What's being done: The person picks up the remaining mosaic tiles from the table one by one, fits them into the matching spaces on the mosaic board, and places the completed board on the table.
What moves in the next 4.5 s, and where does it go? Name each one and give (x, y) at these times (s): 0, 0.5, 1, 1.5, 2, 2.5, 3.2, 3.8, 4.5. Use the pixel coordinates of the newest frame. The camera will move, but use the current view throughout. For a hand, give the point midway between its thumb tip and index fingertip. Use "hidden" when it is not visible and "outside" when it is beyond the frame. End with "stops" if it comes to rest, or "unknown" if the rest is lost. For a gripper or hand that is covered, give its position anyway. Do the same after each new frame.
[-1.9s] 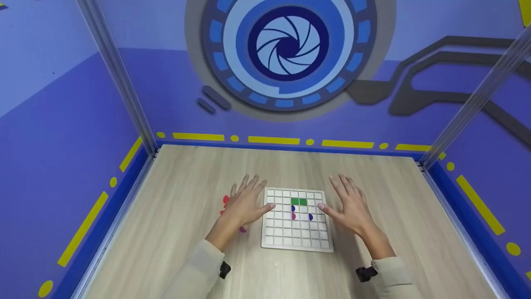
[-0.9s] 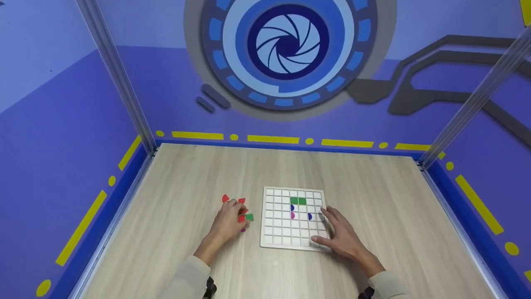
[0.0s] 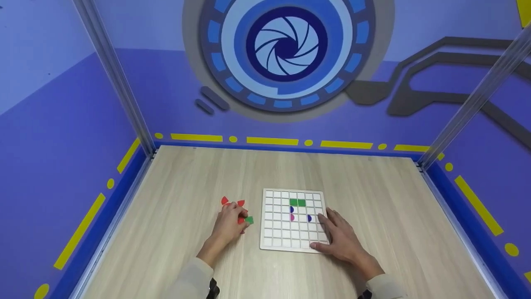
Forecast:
green square tile: (250, 220) (250, 220) (256, 214) (287, 203) (298, 201) (308, 200) stops
left hand: (251, 222) (252, 222) (257, 214) (287, 203) (302, 202) (309, 200) stops

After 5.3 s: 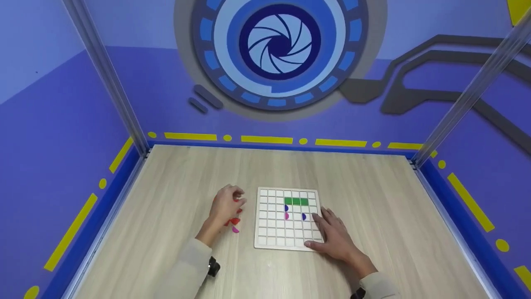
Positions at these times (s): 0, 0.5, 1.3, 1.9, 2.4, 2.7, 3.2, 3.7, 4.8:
pink semicircle tile: (236, 230) (236, 230) (236, 231) (236, 230) (256, 223) (268, 220) (292, 208) (302, 210) (303, 210)
left hand: (249, 200) (240, 215) (240, 232) (240, 232) (254, 226) (272, 218) (296, 206) (306, 207) (306, 208)

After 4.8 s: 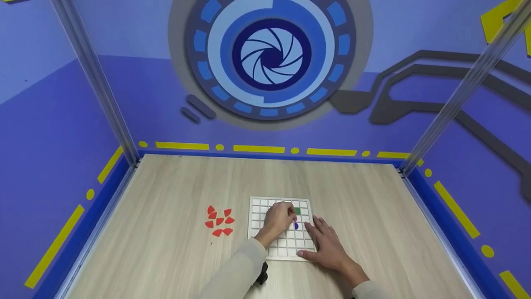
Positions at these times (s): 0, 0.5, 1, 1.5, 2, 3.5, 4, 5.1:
left hand: (298, 217) (299, 219) (299, 218) (293, 212) (273, 213) (284, 223) (280, 224) (231, 213)

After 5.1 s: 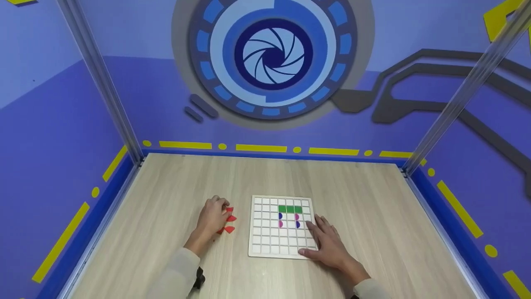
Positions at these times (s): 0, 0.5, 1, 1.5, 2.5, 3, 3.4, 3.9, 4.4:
red quarter-circle tile: (230, 210) (229, 210) (238, 210) (263, 220) (275, 233) stops
left hand: (233, 211) (233, 213) (242, 210) (269, 217) (282, 230) (280, 230) (279, 232) (266, 224) (240, 217)

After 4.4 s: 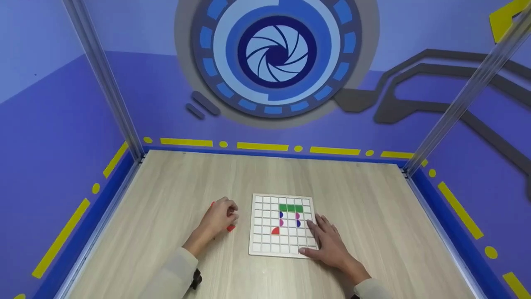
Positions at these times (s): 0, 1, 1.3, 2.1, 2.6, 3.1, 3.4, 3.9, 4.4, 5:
red quarter-circle tile: (233, 217) (233, 216) (232, 216) (247, 209) (271, 220) (284, 227) (283, 230) stops
left hand: (241, 215) (237, 218) (236, 217) (251, 211) (273, 219) (288, 226) (287, 228) stops

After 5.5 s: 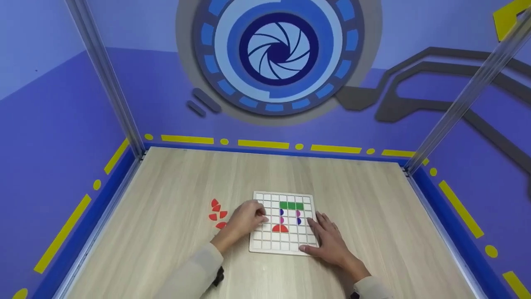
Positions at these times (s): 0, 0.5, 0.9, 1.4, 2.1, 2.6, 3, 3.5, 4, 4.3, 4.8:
red quarter-circle tile: (215, 202) (215, 202) (215, 202) (215, 202) (217, 199) (245, 210) (263, 223) (275, 236) (276, 237) stops
left hand: (269, 220) (237, 207) (222, 203) (218, 203) (221, 200) (248, 209) (265, 222) (277, 234) stops

